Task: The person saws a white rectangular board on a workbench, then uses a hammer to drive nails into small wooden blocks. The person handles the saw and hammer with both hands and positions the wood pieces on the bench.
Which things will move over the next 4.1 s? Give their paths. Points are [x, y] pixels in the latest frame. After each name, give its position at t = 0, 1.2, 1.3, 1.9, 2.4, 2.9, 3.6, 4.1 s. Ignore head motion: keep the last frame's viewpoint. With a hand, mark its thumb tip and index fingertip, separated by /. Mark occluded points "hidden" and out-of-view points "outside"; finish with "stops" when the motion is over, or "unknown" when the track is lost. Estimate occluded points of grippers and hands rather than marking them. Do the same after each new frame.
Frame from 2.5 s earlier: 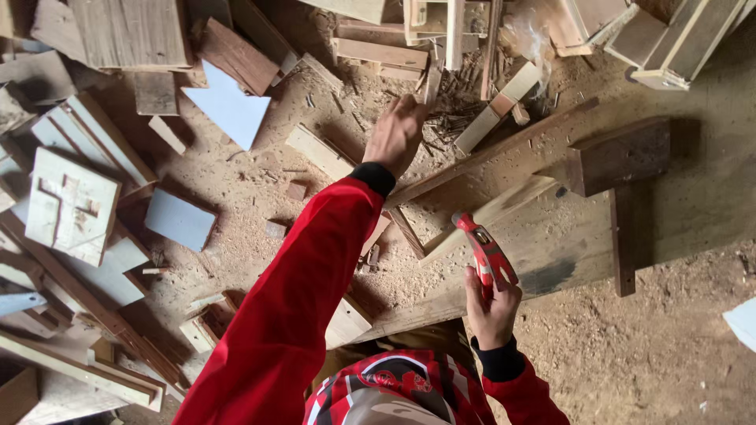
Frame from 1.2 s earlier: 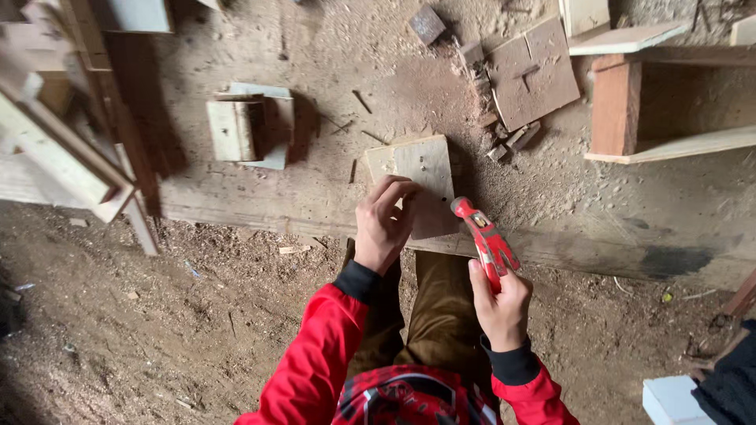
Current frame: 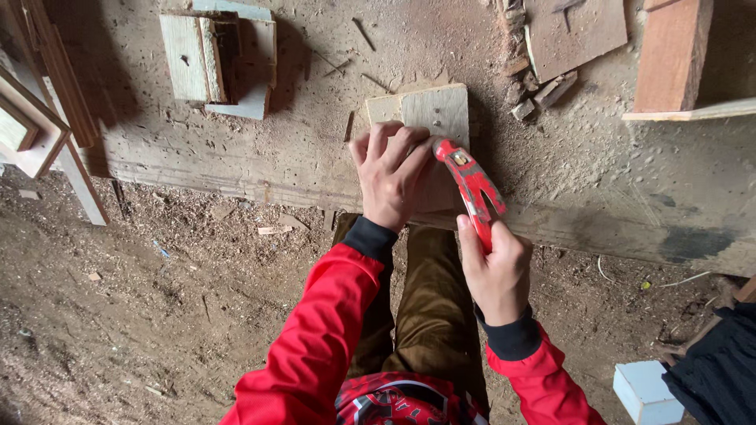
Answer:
red claw hammer: [474, 195] [479, 189] [480, 191] [481, 191] [472, 188] [492, 211] [470, 197] [616, 355]
left hand: [433, 162]/[436, 135] [426, 158]/[437, 129] [424, 158]/[435, 131] [425, 160]/[434, 132] [426, 160]/[432, 133] [423, 163]/[436, 132] [428, 166]/[425, 127] [418, 173]/[420, 116]
right hand: [463, 219]/[476, 238] [467, 230]/[478, 252] [465, 229]/[476, 250] [466, 230]/[482, 259] [461, 225]/[478, 253] [462, 246]/[470, 262] [453, 229]/[467, 247] [531, 293]/[530, 282]

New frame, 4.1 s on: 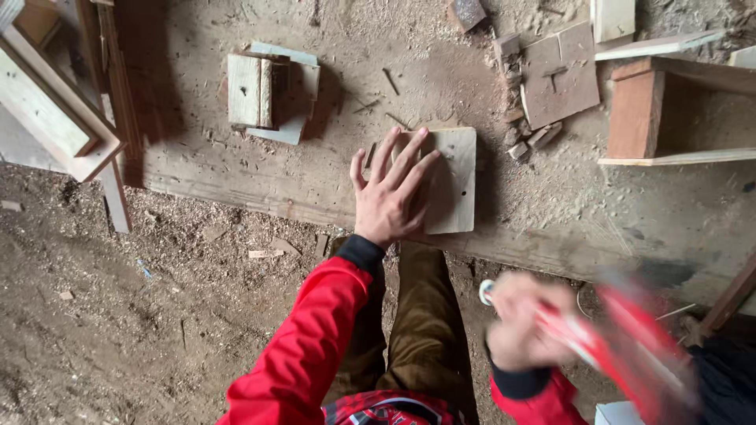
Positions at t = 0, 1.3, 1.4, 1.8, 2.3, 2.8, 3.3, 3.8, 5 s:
red claw hammer: [608, 348] [665, 424] [516, 268] [636, 331] [455, 246] [457, 236] [549, 277] [600, 329] [481, 242]
left hand: [430, 199]/[437, 150] [436, 236]/[420, 138] [435, 237]/[420, 139] [431, 239]/[414, 142] [430, 229]/[416, 132] [433, 237]/[418, 142] [433, 235]/[418, 142] [433, 232]/[419, 140] [435, 227]/[421, 136]
right hand: [537, 297]/[534, 290] [583, 330]/[577, 321] [477, 258]/[481, 261] [540, 311]/[546, 300] [454, 288]/[462, 293] [459, 276]/[466, 285] [489, 274]/[489, 288] [519, 296]/[524, 305] [473, 275]/[480, 286]

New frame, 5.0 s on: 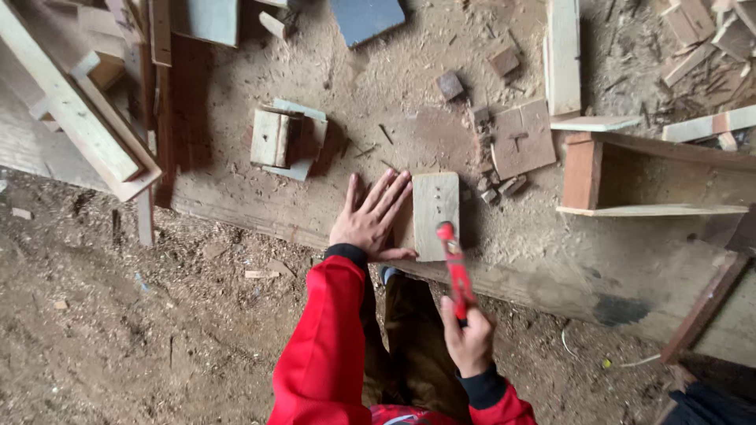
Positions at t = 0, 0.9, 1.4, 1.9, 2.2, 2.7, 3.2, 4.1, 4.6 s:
red claw hammer: [456, 272] [515, 360] [484, 281] [436, 288] [560, 294] [503, 220] [465, 226] [637, 255] [523, 220]
right hand: [447, 300]/[454, 310] [473, 304]/[469, 311] [465, 301]/[468, 312] [441, 308]/[451, 317] [494, 295]/[503, 310] [479, 270]/[482, 289] [448, 264]/[451, 279] [520, 264]/[516, 295] [484, 264]/[484, 286]

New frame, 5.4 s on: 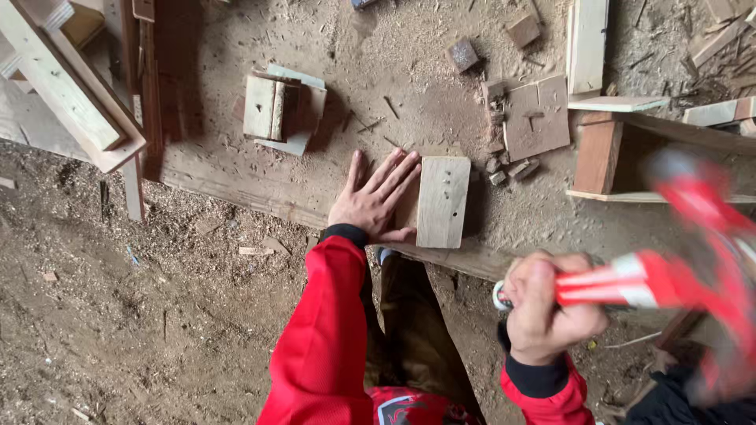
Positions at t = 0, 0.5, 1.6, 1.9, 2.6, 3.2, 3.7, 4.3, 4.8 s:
red claw hammer: [650, 281] [488, 229] [449, 234] [576, 337] [536, 294] [533, 239] [451, 227] [476, 231] [450, 233]
right hand: [532, 266]/[527, 285] [465, 273]/[472, 283] [441, 265]/[453, 287] [501, 299]/[503, 305] [487, 296]/[493, 308] [495, 274]/[491, 285] [446, 266]/[451, 273] [460, 268]/[461, 274] [448, 270]/[456, 279]

